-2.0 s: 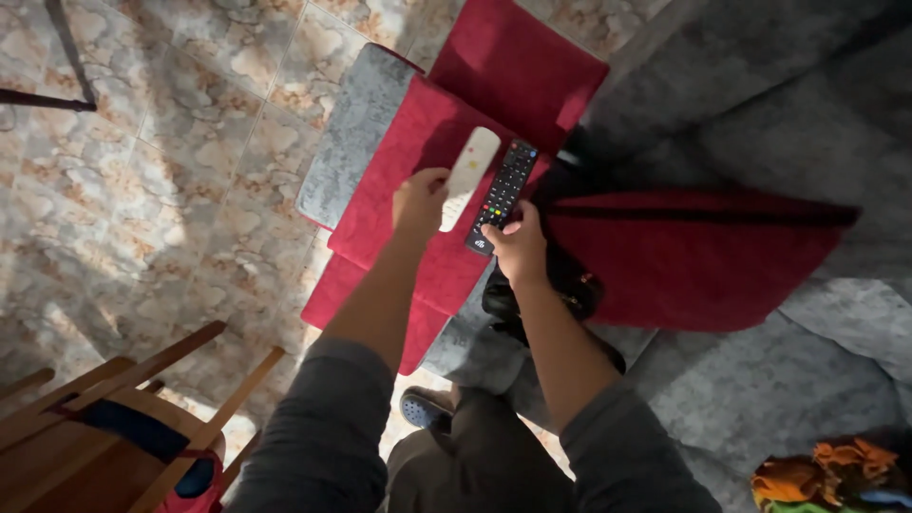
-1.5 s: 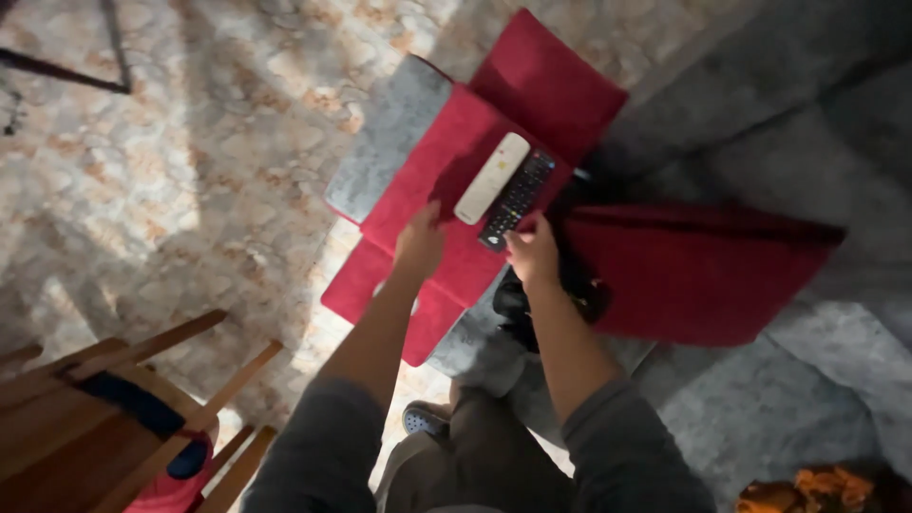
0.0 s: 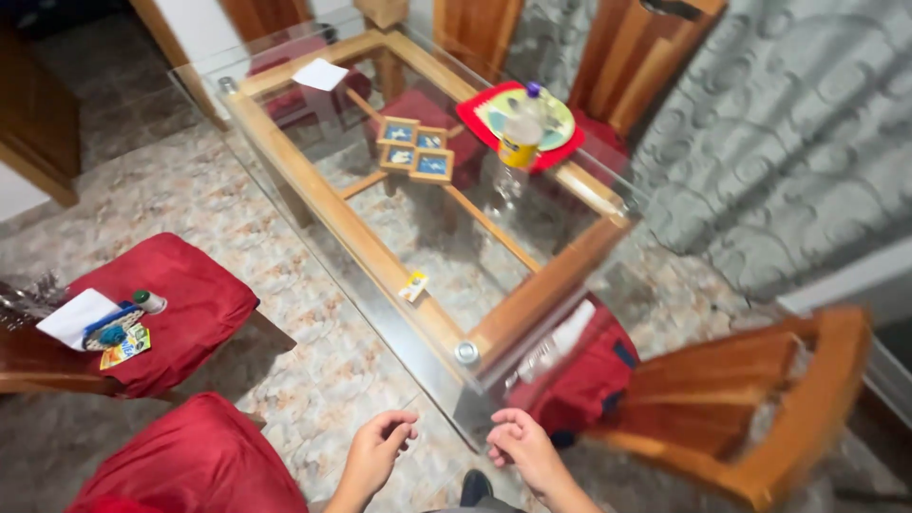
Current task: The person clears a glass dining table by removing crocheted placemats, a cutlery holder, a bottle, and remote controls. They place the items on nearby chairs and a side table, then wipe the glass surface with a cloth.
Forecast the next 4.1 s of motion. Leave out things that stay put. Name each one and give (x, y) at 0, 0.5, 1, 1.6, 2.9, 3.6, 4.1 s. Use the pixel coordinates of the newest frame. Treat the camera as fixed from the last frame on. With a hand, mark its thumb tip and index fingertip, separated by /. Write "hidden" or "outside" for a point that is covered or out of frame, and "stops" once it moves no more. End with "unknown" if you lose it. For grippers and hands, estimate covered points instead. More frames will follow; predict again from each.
plastic bottle with yellow label and purple cap: (520, 143) (520, 143) (520, 143) (332, 112) outside outside hidden
left hand: (405, 428)/(415, 421) (314, 350)/(323, 346) (284, 250)/(295, 246) (244, 159)/(242, 145) outside outside (106, 364)/(107, 365)
right hand: (497, 434)/(494, 420) (428, 268)/(442, 251) (506, 99)/(544, 82) (296, 53)/(301, 32) (24, 358)/(7, 361) (28, 328)/(20, 325) (132, 228)/(130, 217)

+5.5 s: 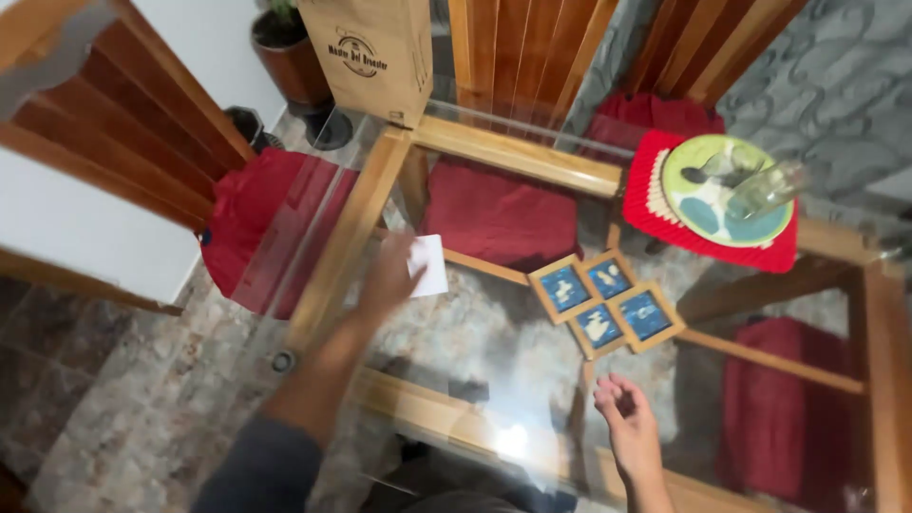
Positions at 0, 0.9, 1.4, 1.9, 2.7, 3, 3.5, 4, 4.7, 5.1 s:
brown paper bag: (370, 54) (447, 38) (705, 327) (804, 505) outside outside outside outside outside outside
left hand: (424, 265)/(423, 251) (435, 15)/(430, 11) (594, 366)/(604, 358) outside outside outside outside outside outside outside
right hand: (606, 400)/(613, 382) (645, 483)/(664, 471) (706, 454)/(762, 421) outside outside outside outside outside outside outside

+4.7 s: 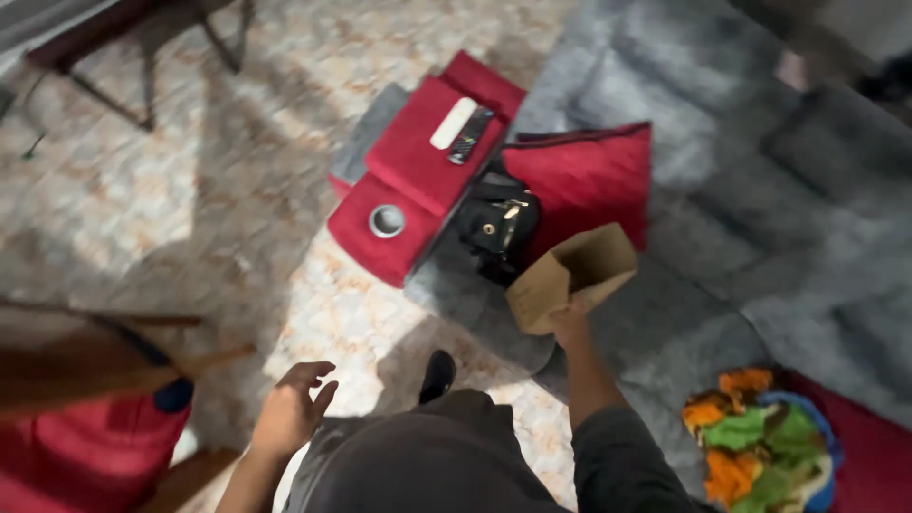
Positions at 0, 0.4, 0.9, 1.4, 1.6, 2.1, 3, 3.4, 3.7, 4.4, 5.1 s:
brown paper bag: (570, 278) (575, 256) stops
left hand: (329, 393)/(328, 373) (266, 430)/(257, 413) outside outside outside outside outside outside outside outside outside
right hand: (555, 315)/(564, 305) (477, 273)/(483, 254) (208, 326)/(195, 311) (121, 95)/(119, 93) (12, 33)/(13, 37) outside outside outside outside outside outside

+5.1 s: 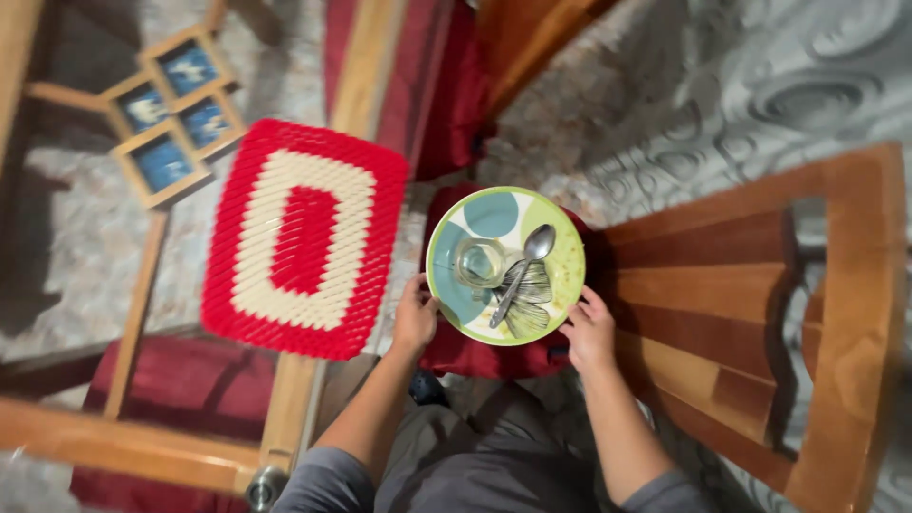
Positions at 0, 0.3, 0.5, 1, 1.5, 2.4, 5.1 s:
green patterned plate with glass and spoon: (504, 265) (515, 276) (521, 276) (527, 278) (505, 289) stops
red and cream crocheted placemat: (304, 238) (304, 238) (304, 238) (304, 238) (310, 237) outside outside
left hand: (434, 298)/(427, 276) (457, 292)/(455, 274) (465, 283)/(463, 270) (465, 301)/(463, 278) (320, 327)/(290, 310) outside outside
right hand: (570, 305)/(582, 287) (560, 320)/(573, 308) (558, 320)/(572, 312) (563, 320)/(579, 311) (439, 221)/(437, 194) outside outside

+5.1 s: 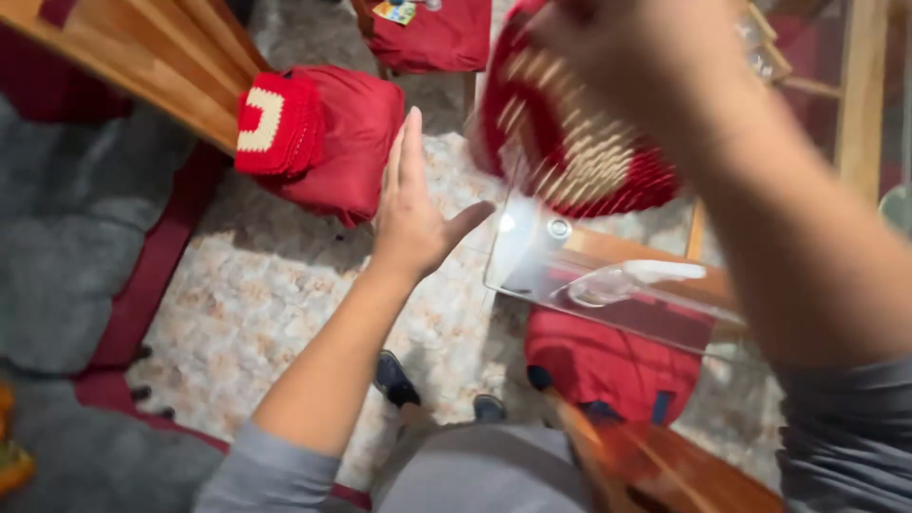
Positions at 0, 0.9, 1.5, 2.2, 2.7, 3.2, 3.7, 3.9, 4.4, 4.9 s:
red and cream crocheted placemat: (577, 121) (334, 164) (290, 129) (290, 129) (290, 129) hidden hidden hidden hidden hidden
small yellow and white packet: (589, 151) (589, 151) (589, 151) (565, 169) (556, 199) (571, 200) outside (376, 54) (367, 30) hidden
left hand: (492, 208)/(411, 120) (235, 136)/(236, 141) (289, 159)/(291, 158) (480, 124)/(489, 125) (496, 126)/(504, 129) (425, 30)/(428, 35) (429, 5)/(431, 11) (375, 49)/(375, 56) (366, 42)/(363, 52) (444, 32)/(449, 37)
right hand: (544, 12)/(556, 7) (313, 45)/(316, 41) (402, 153)/(409, 152) (555, 171)/(592, 179) (553, 198)/(576, 211) (575, 209)/(578, 214) outside outside (470, 10)/(472, 13) (560, 66)/(555, 71)

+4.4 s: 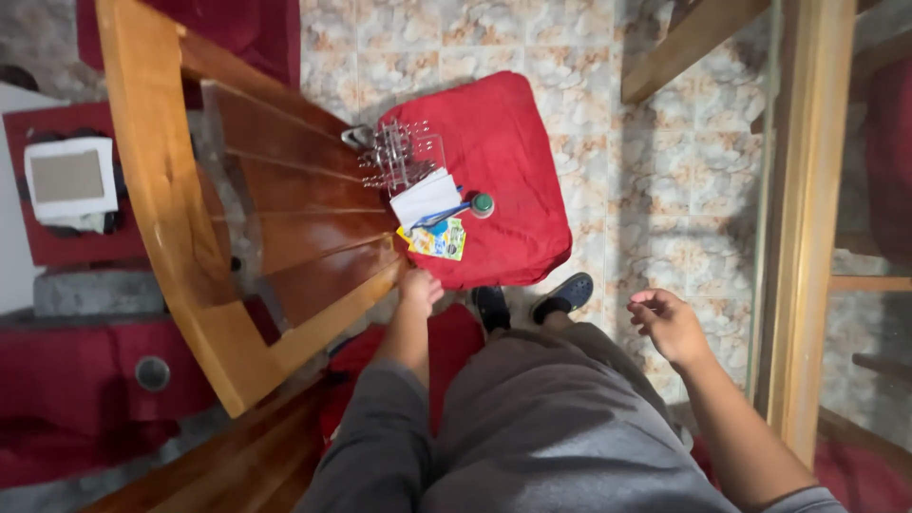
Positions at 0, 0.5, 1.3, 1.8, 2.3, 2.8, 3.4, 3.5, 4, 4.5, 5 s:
clear spray bottle with white trigger: outside outside outside outside outside outside outside outside outside outside (909, 457)
left hand: (426, 270)/(420, 268) (574, 301)/(582, 303) (897, 487)/(869, 486) outside outside outside outside outside outside outside outside
right hand: (635, 308)/(633, 303) (865, 471)/(848, 463) outside outside outside outside outside outside outside outside outside

